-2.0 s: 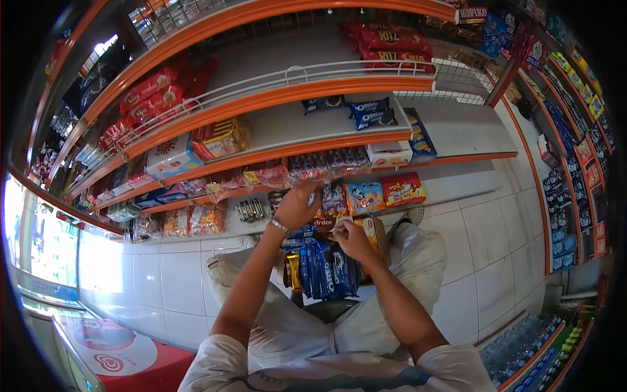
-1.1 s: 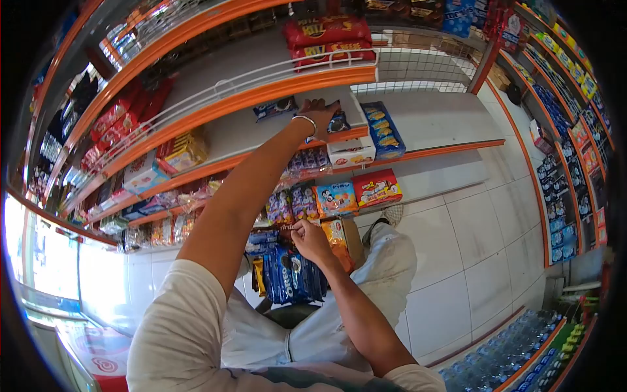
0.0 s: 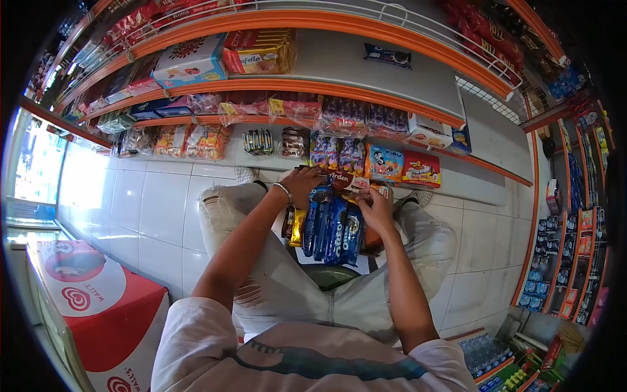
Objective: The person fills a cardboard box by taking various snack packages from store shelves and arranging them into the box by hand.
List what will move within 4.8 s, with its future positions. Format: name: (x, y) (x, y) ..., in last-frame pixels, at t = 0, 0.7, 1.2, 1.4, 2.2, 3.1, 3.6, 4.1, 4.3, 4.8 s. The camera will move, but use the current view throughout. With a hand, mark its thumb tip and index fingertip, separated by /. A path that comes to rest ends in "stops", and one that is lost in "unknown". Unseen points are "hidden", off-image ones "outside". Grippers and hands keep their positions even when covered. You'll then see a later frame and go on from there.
small blue Oreo packet: (319, 190) (321, 182) (311, 163) (314, 162) (381, 177) (369, 198) stops
small dark blue Oreo packet: (388, 56) (388, 56) (388, 56) (388, 56) (388, 56) (388, 56) (388, 56) (405, 64) (384, 135) (388, 181)
left hand: (306, 204)/(324, 179) (311, 196)/(324, 168) (310, 180)/(307, 150) (317, 174)/(310, 149) (335, 171)/(329, 152) (323, 175)/(325, 161) (395, 74)/(395, 51) (394, 70)/(406, 51) (379, 152)/(382, 127) (316, 161)/(312, 145)
right hand: (359, 198)/(361, 194) (361, 199)/(363, 194) (360, 198)/(363, 194) (360, 198)/(362, 193) (390, 181)/(392, 180) (376, 200)/(390, 194) (370, 190)/(376, 185) (398, 176)/(400, 173) (411, 166)/(397, 161) (385, 183)/(388, 175)

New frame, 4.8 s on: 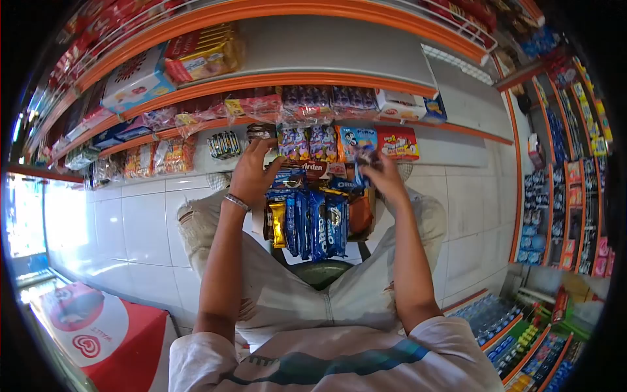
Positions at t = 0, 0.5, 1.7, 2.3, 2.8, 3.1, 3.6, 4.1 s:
small dark blue Oreo packet: (363, 165) (336, 180) (342, 186) stops
left hand: (282, 161)/(275, 143) (284, 164)/(281, 149) (292, 171)/(288, 156) (286, 173)/(284, 158) (284, 170)/(282, 158) (280, 170)/(278, 158) stops
right hand: (361, 168)/(363, 159) (336, 188)/(338, 177) (338, 177)/(341, 175) unknown

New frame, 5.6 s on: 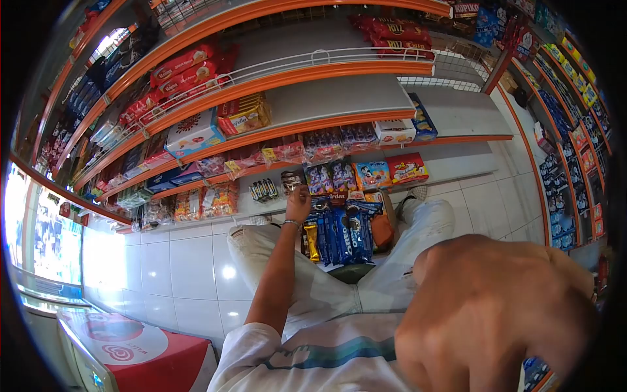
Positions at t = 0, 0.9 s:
right hand: (589, 241)/(577, 248) (403, 184)/(401, 189)

